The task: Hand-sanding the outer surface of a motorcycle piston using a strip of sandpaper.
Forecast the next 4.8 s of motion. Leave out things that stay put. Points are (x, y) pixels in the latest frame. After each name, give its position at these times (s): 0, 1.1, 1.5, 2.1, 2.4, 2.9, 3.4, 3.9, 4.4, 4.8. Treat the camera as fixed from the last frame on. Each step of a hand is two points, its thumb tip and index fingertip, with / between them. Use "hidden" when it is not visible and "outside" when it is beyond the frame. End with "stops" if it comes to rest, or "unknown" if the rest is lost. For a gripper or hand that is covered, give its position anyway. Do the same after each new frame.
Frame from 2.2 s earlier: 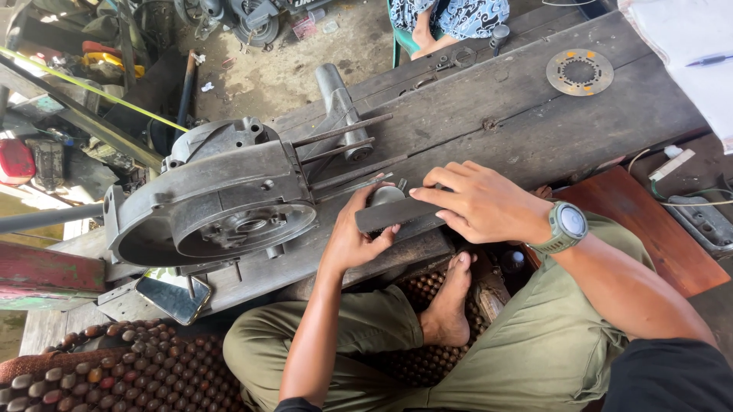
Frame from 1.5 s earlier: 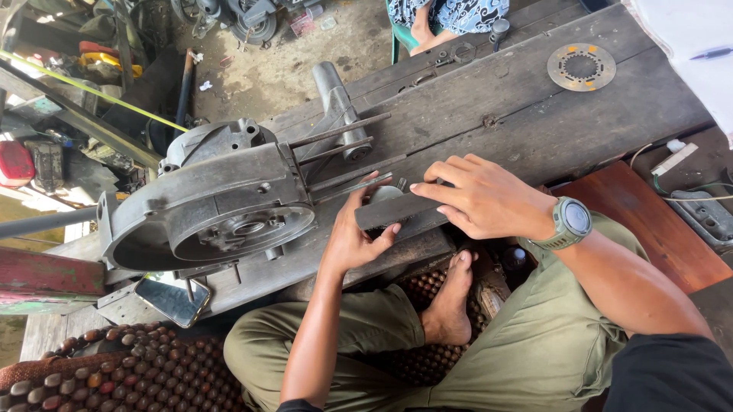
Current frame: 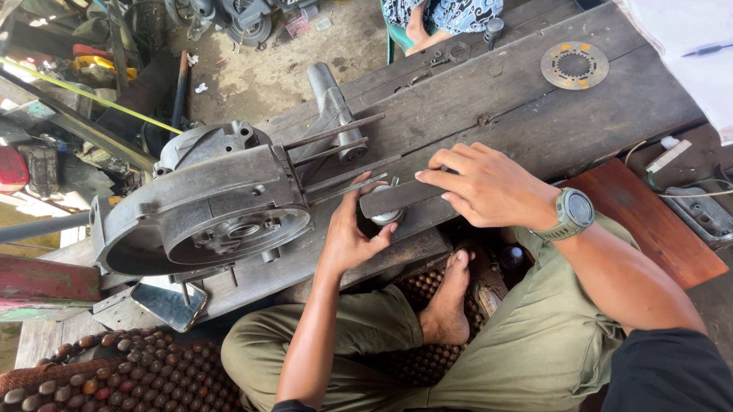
dark flat sanding strip: (401, 195) (406, 188) (401, 190) (397, 193) (394, 201) (397, 193) (392, 207) (400, 192) (393, 204) (390, 211)
right hand: (447, 195)/(426, 179) (451, 189)/(428, 173) (447, 192)/(423, 178) (444, 195)/(422, 178) (439, 200)/(416, 186) (441, 197)/(419, 182) (436, 206)/(413, 194) (445, 194)/(421, 176) (437, 204)/(412, 190) (436, 211)/(412, 195)

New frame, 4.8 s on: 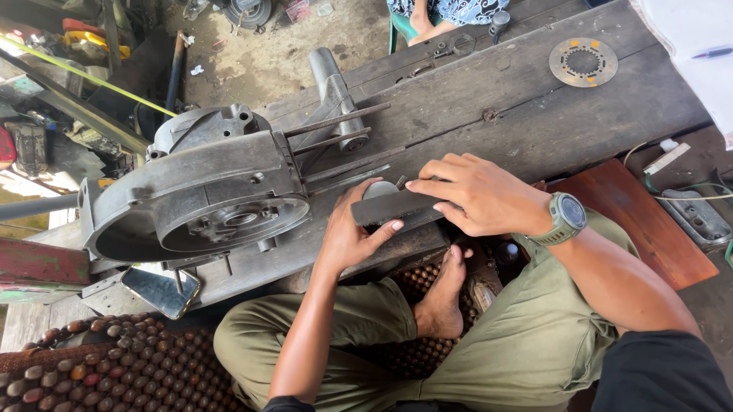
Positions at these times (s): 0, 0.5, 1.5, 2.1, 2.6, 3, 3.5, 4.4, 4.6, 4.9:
dark flat sanding strip: (393, 205) (401, 192) (396, 205) (397, 198) (399, 193) (400, 192) (400, 196) (402, 195) (408, 188) (404, 188)
right hand: (440, 206)/(416, 189) (445, 194)/(424, 177) (442, 200)/(417, 186) (442, 198)/(418, 184) (446, 195)/(419, 177) (448, 194)/(424, 176) (449, 194)/(425, 179) (449, 195)/(426, 183) (454, 190)/(431, 174) (452, 189)/(430, 175)

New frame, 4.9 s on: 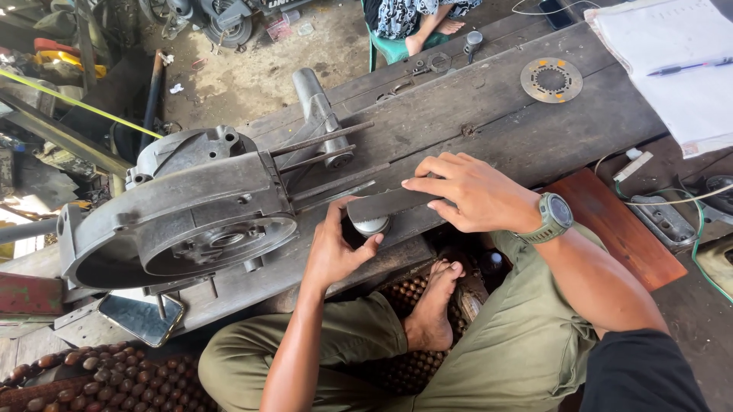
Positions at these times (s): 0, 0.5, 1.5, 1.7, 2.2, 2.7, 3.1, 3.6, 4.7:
dark flat sanding strip: (387, 203) (383, 210) (381, 214) (380, 211) (381, 207) (382, 206) (383, 204) (377, 219) (381, 210)
right hand: (434, 202)/(411, 189) (430, 209)/(407, 196) (429, 211)/(403, 198) (427, 211)/(403, 196) (429, 207)/(406, 193) (427, 208)/(404, 193) (430, 207)/(406, 190) (422, 218)/(400, 204) (426, 212)/(406, 198)

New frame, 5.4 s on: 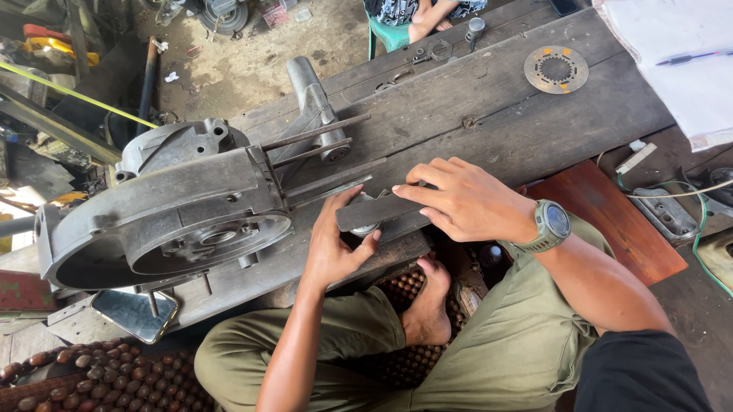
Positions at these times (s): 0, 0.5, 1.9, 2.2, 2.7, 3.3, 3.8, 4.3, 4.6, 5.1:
left hand: (381, 234)/(363, 188) (377, 236)/(356, 189) (368, 238)/(361, 191) (375, 240)/(358, 191) (381, 237)/(353, 198) (374, 247)/(358, 196) (372, 243)/(354, 197) (375, 239)/(351, 199) stops

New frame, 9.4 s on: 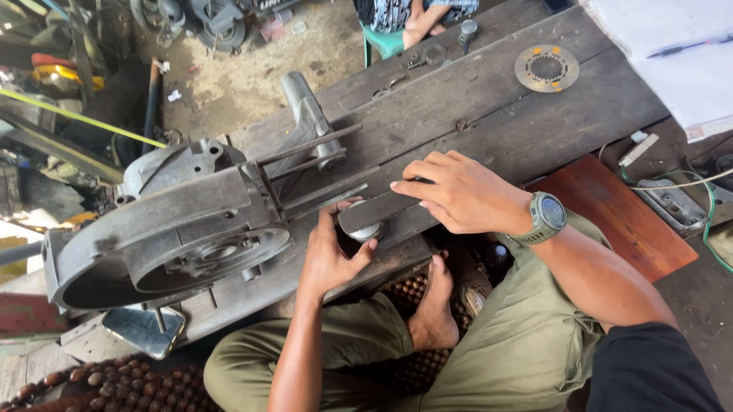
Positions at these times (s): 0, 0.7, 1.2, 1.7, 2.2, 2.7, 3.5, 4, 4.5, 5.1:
right hand: (427, 200)/(400, 188) (421, 209)/(394, 199) (425, 201)/(400, 191) (421, 213)/(393, 204) (424, 205)/(401, 192) (422, 212)/(394, 201) (423, 209)/(397, 199) stops

